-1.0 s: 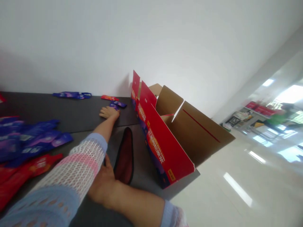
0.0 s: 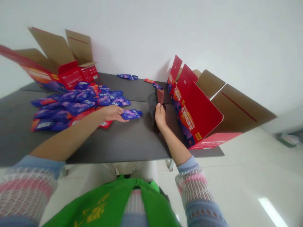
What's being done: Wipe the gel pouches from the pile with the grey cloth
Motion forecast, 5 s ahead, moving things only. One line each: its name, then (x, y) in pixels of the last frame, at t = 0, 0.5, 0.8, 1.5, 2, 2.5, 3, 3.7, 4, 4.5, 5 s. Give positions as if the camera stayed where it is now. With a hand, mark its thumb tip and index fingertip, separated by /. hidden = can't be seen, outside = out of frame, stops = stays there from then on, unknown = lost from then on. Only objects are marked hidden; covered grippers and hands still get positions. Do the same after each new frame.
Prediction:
grey and maroon cloth: (156, 106) (145, 116) (153, 113) (146, 114) (152, 108) (144, 116) (156, 113) (147, 113) (163, 114) (147, 118) (155, 115)
blue-purple gel pouch: (131, 114) (133, 117) (133, 119) (135, 119) (136, 119) (135, 119) (135, 119) (134, 120) (134, 120) (133, 125) (134, 120)
left hand: (124, 113)/(127, 114) (129, 117)/(132, 116) (130, 120)/(133, 119) (128, 121)/(133, 118) (128, 121)/(133, 120) (130, 116)/(133, 117) (127, 120)/(131, 119) stops
right hand: (159, 105)/(155, 103) (132, 123)/(133, 114) (145, 114)/(146, 110) (135, 126)/(132, 118) (150, 108)/(147, 107) (130, 129)/(128, 116) (147, 112)/(146, 108) (140, 121)/(130, 119) (153, 114)/(148, 116) (139, 122)/(133, 114) (142, 116)/(142, 113)

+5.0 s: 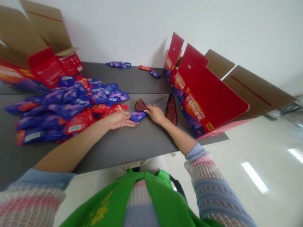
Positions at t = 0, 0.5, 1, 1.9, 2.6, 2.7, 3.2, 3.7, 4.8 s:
grey and maroon cloth: (159, 107) (158, 105) (144, 109) (145, 110) (154, 122) (152, 114) (171, 97) (154, 110) (160, 104)
blue-purple gel pouch: (137, 116) (138, 114) (132, 124) (133, 124) (133, 115) (132, 117) (134, 117) (132, 120) (134, 117)
left hand: (132, 117)/(136, 115) (132, 115)/(136, 115) (128, 107)/(134, 109) (131, 113)/(133, 109) (130, 118)/(134, 110) (130, 118)/(134, 110) (132, 119)/(136, 109) (129, 116)/(134, 108) (132, 119)/(135, 112)
right hand: (144, 110)/(143, 106) (147, 103)/(143, 103) (135, 116)/(130, 114) (134, 120)/(133, 114) (149, 125)/(143, 126) (153, 107)/(145, 106) (178, 93)/(174, 86) (138, 120)/(133, 114) (172, 94)/(164, 93)

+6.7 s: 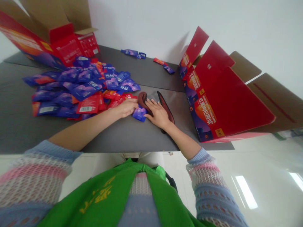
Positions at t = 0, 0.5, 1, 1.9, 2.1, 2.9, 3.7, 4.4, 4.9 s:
grey and maroon cloth: (155, 105) (150, 112) (168, 99) (151, 107) (145, 113) (148, 106) (172, 95) (161, 93) (153, 104)
blue-purple gel pouch: (140, 113) (142, 104) (142, 111) hidden hidden (136, 119) (140, 113) (148, 114) (151, 120)
left hand: (140, 109)/(144, 103) (137, 110)/(145, 101) (139, 110)/(145, 103) (139, 110)/(144, 105) (138, 112)/(145, 103) (142, 104)/(145, 103) (139, 111)/(143, 103) (148, 125)/(156, 123) (146, 124)/(155, 127)
right hand: (145, 114)/(145, 102) (141, 128)/(135, 129) (177, 95)/(171, 88) (140, 126)/(136, 125) (138, 130)/(134, 130) (142, 117)/(142, 104) (185, 89)/(180, 91) (163, 99)/(164, 93) (147, 115)/(145, 114)

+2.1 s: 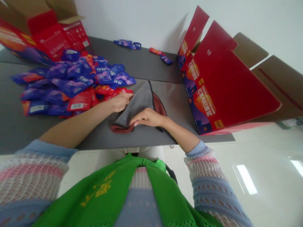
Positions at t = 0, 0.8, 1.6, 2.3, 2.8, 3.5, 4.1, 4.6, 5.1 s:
grey and maroon cloth: (140, 107) (144, 100) (168, 86) (156, 85) (148, 97) (154, 101) (168, 81) (155, 95) (166, 91)
blue-purple gel pouch: hidden (133, 114) (136, 107) (144, 108) (148, 115) (140, 109) (144, 107) (143, 110) (144, 106)
left hand: (134, 107)/(141, 97) (137, 98)/(141, 97) (135, 105)/(139, 97) (145, 120)/(153, 118) (142, 119)/(152, 121) (140, 118)/(142, 116) (131, 107)/(142, 106) (139, 124)/(141, 117) (137, 126)/(139, 117)
right hand: (134, 126)/(130, 125) (138, 111)/(138, 98) (182, 79)/(177, 81) (158, 92)/(160, 84) (143, 110)/(142, 108) (157, 113)/(154, 114) (171, 82)/(168, 80) (151, 104)/(141, 97) (163, 96)/(156, 87)

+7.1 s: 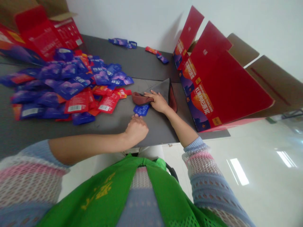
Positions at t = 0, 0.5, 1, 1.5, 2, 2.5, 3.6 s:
grey and maroon cloth: (159, 95) (162, 88) (153, 97) (164, 89) (150, 100) (164, 94) (163, 92)
left hand: (139, 124)/(141, 117) (140, 124)/(141, 117) (140, 124)/(140, 118) (139, 123)/(140, 118) (141, 124)/(140, 123) (140, 123)/(140, 119) (139, 122)/(139, 123)
right hand: (153, 102)/(141, 95) (163, 93)/(159, 83) (145, 110)/(137, 98) (164, 94)/(159, 84) (144, 114)/(133, 106) (155, 100)/(148, 92) (160, 97)/(155, 90)

